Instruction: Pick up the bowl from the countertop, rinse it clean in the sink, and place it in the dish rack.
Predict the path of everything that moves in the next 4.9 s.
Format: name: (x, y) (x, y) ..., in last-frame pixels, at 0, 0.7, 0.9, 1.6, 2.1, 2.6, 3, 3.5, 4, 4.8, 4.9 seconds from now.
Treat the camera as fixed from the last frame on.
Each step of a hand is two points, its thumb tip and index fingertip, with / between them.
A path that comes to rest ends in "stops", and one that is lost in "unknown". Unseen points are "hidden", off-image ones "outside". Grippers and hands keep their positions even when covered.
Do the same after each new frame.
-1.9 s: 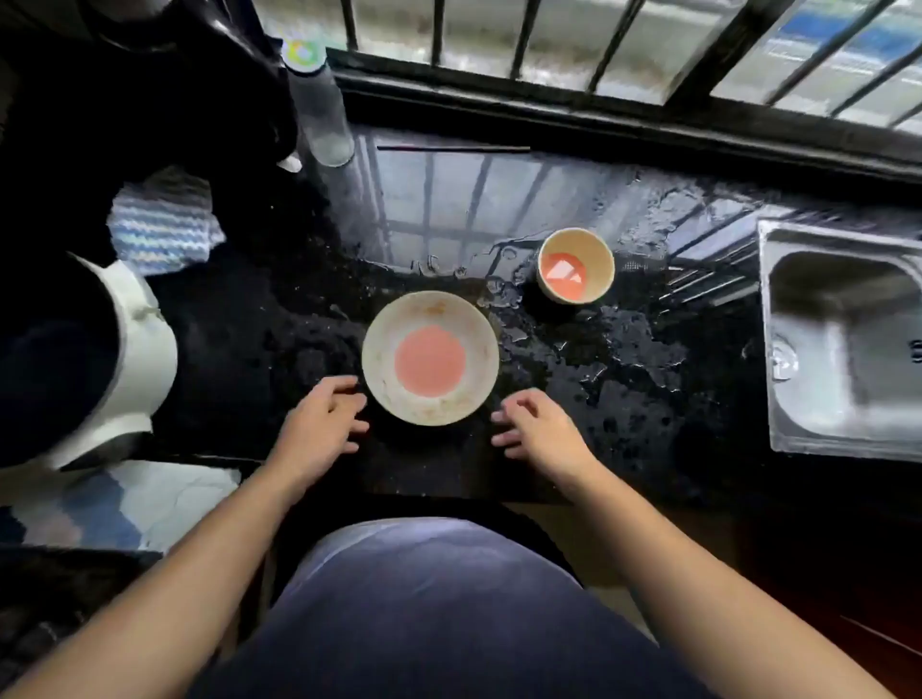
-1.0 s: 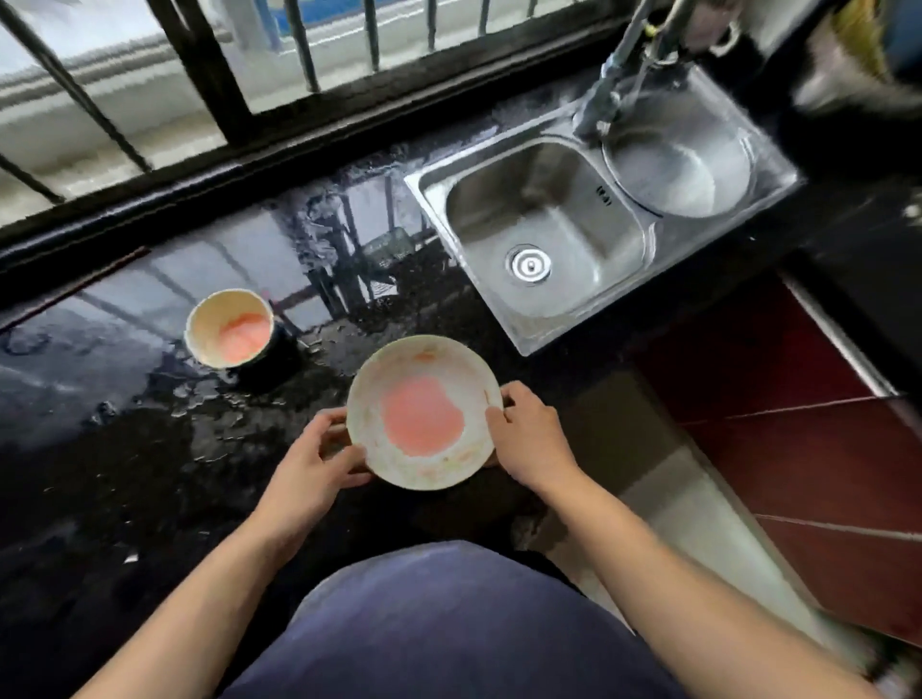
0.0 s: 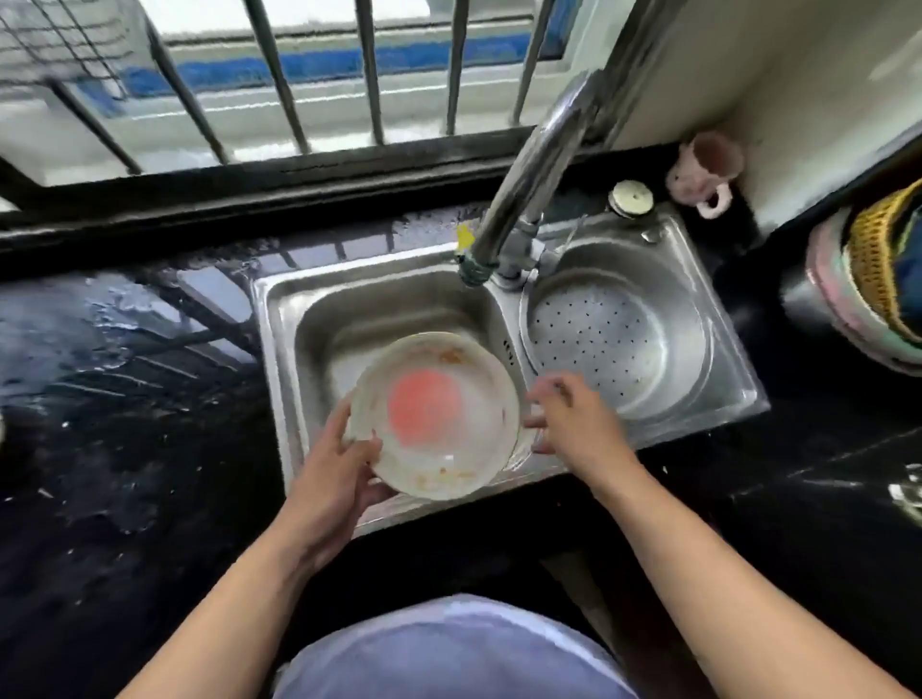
wide cream ceramic bowl: (435, 415) (463, 356) (451, 354) (443, 355) (439, 356) (417, 371) (412, 374) (407, 369) (440, 372) (492, 376) (533, 374)
left hand: (380, 450)/(381, 389) (434, 408)/(408, 363) (426, 408)/(397, 364) (434, 411)/(402, 359) (425, 407)/(393, 367) (404, 421)/(365, 374) (405, 424)/(366, 375) (401, 413)/(370, 381) (419, 415)/(401, 380) (504, 413)/(512, 408) (510, 402)/(537, 405)
right hand: (538, 384)/(528, 384) (572, 284)/(569, 258) (568, 290)/(556, 253) (465, 381)/(444, 358) (431, 405)/(416, 403) (457, 398)/(458, 406) (435, 393)/(431, 392) (408, 414)/(411, 423) (519, 363)/(487, 353) (552, 344)/(535, 301) (565, 342)/(548, 296)

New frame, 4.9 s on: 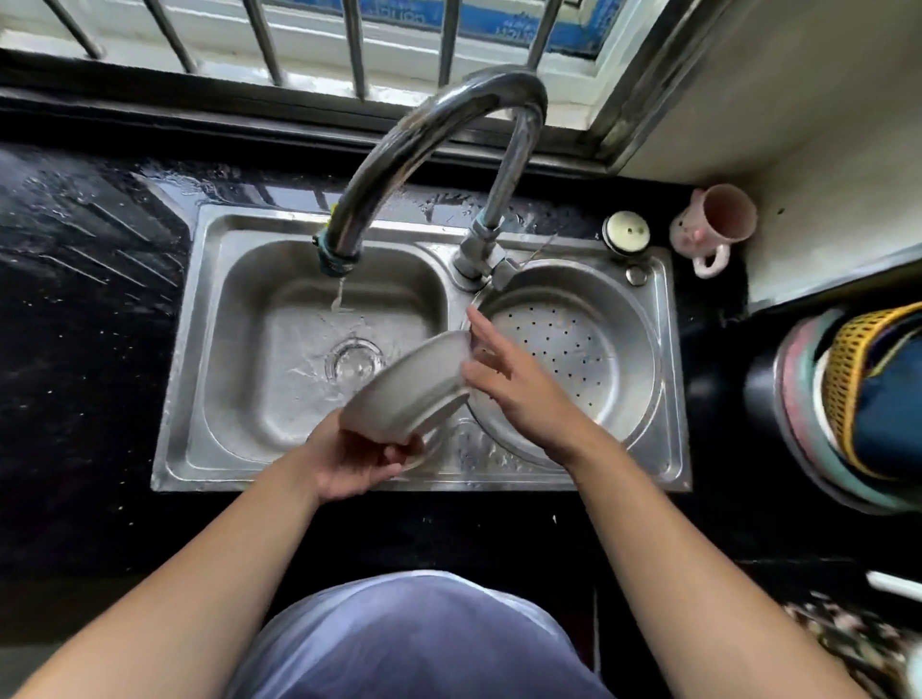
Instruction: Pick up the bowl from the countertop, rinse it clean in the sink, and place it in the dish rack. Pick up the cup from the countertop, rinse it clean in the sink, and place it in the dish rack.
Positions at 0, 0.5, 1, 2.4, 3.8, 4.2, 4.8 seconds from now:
wide cream ceramic bowl: (411, 389) (547, 391) (511, 351) (503, 368) stops
left hand: (393, 408)/(428, 420) (524, 352)/(540, 371) (476, 463)/(443, 416) (234, 633)/(254, 623) outside outside outside
right hand: (456, 365)/(459, 311) (557, 401)/(550, 397) (513, 346)/(513, 354) (414, 442)/(422, 437) outside outside outside

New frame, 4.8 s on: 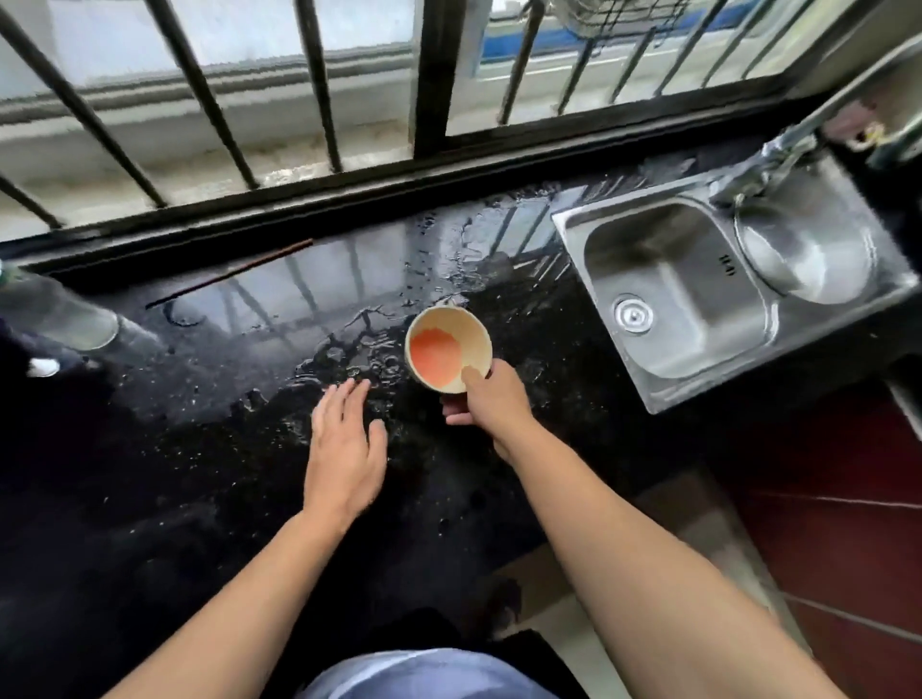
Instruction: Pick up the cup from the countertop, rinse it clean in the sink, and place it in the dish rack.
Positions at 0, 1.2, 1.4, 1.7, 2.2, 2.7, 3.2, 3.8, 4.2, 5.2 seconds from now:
small cream cup: (448, 349) (788, 279) (789, 248) (784, 234) (763, 236) (768, 234) (753, 245) (750, 256) (742, 254) (726, 264)
metal faucet lever handle: (779, 175) (779, 175) (779, 175) (775, 183) (783, 183) (815, 171) stops
left hand: (374, 423)/(362, 386) (769, 286)/(775, 280) (775, 262)/(774, 254) (779, 251)/(773, 245) (763, 253)/(750, 249) (767, 248)/(735, 254) (747, 265)/(716, 254) (739, 248)/(731, 263) (727, 254)/(722, 262) (719, 245)/(713, 258)
right hand: (469, 371)/(466, 372) (872, 233)/(853, 218) (837, 156)/(824, 148) (784, 167)/(772, 179) (795, 169)/(785, 181) (786, 260)/(756, 258) (792, 243)/(766, 239) (778, 251)/(748, 249) (770, 249)/(747, 240) (767, 255)/(758, 270)

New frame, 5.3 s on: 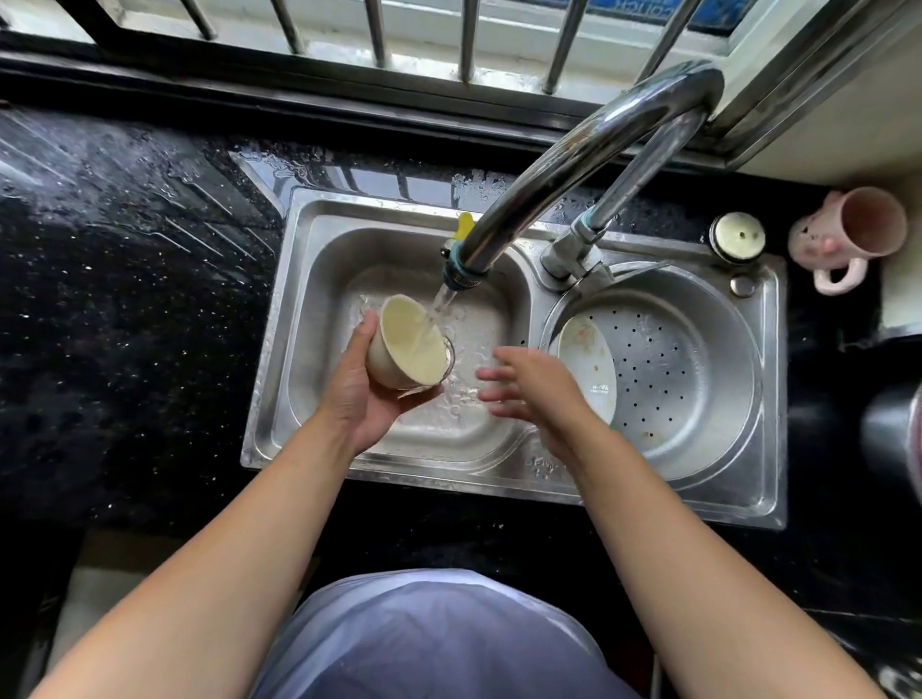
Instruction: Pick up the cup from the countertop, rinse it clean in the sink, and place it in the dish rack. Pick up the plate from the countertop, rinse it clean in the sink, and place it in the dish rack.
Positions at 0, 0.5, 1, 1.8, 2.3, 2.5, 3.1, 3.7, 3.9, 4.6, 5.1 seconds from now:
small cream cup: (408, 344) (407, 353) (411, 360) (449, 380) (436, 344) (431, 363) (637, 360) (637, 306) (633, 303) (626, 313) (626, 313)
left hand: (381, 309)/(413, 328) (447, 373)/(389, 316) (445, 375)/(399, 334) (437, 346)/(458, 357) (401, 347)/(406, 342) (413, 354)/(397, 327) (620, 324)/(634, 331) (633, 298)/(621, 292) (630, 295)/(620, 288) (552, 458)/(572, 466) outside/(469, 698)
right hand: (500, 352)/(489, 356) (625, 261)/(623, 260) (605, 257)/(626, 251) (461, 371)/(470, 319) (450, 319)/(435, 316) (459, 348)/(445, 357) (638, 382)/(660, 346) (641, 306)/(646, 305) (641, 290)/(641, 300) (650, 446)/(641, 453) outside

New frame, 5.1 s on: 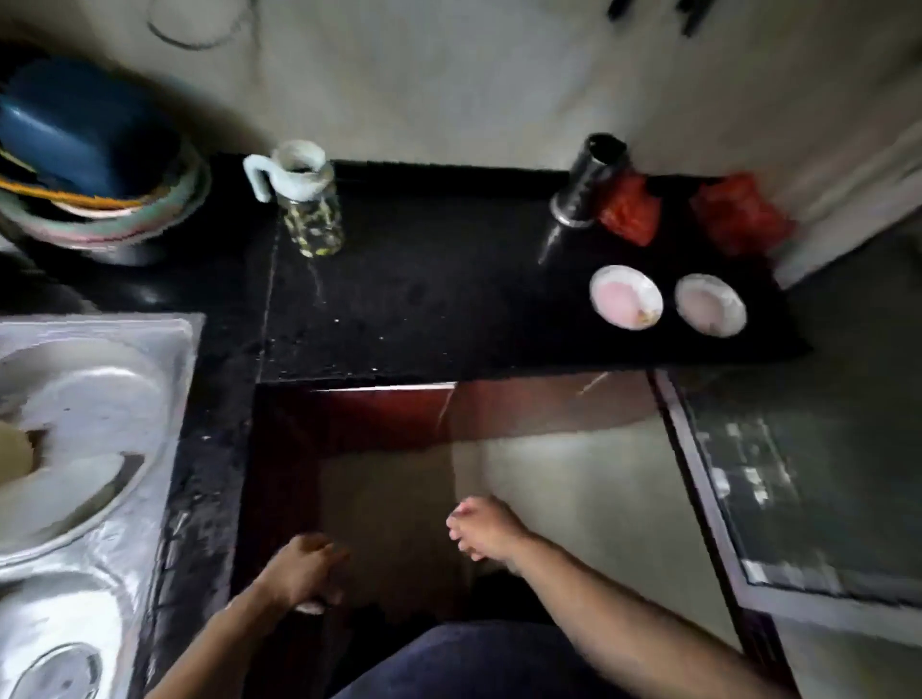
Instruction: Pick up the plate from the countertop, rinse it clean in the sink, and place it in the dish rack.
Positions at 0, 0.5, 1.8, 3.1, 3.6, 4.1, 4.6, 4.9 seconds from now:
small white plate with bear print: (710, 306) (710, 306) (731, 309) (428, 554) (75, 652) outside outside outside
left hand: (340, 548)/(344, 561) (681, 542)/(694, 556) (725, 338)/(721, 337) (456, 620)/(455, 612) outside outside outside outside
right hand: (455, 527)/(454, 535) (803, 682)/(803, 694) (762, 297)/(739, 288) (437, 486)/(406, 489) (110, 563)/(56, 577) outside outside outside

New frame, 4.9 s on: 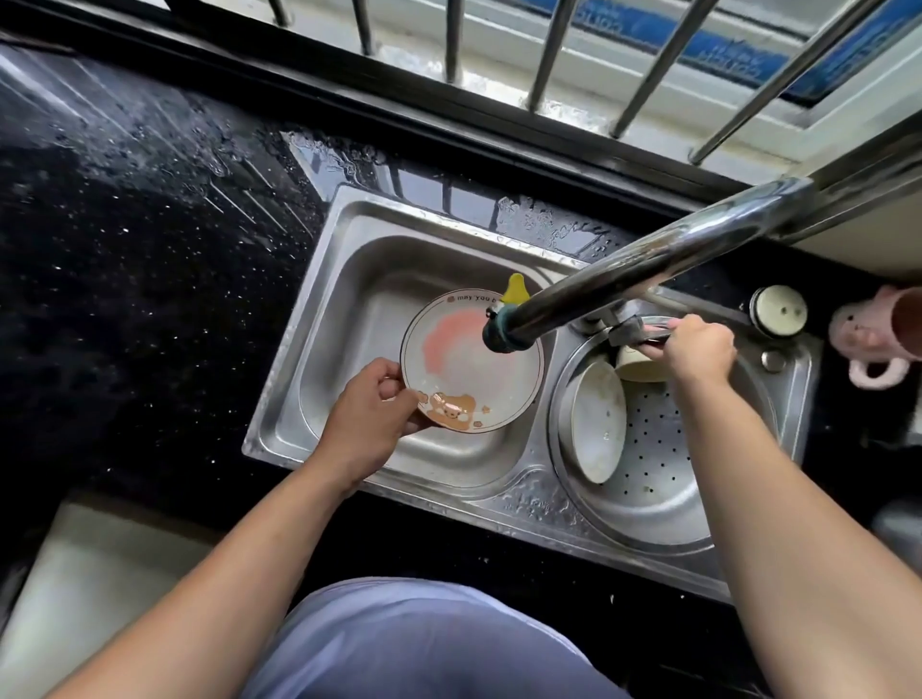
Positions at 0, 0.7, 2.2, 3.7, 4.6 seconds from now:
small white plate with bear print: (471, 360) (451, 362) (439, 367) stops
left hand: (413, 396)/(416, 388) (397, 398)/(391, 396) (388, 402)/(386, 391) stops
right hand: (676, 329)/(668, 330) (575, 451)/(566, 439) (496, 431)/(493, 396) (487, 434)/(478, 403) (479, 389)/(481, 358)

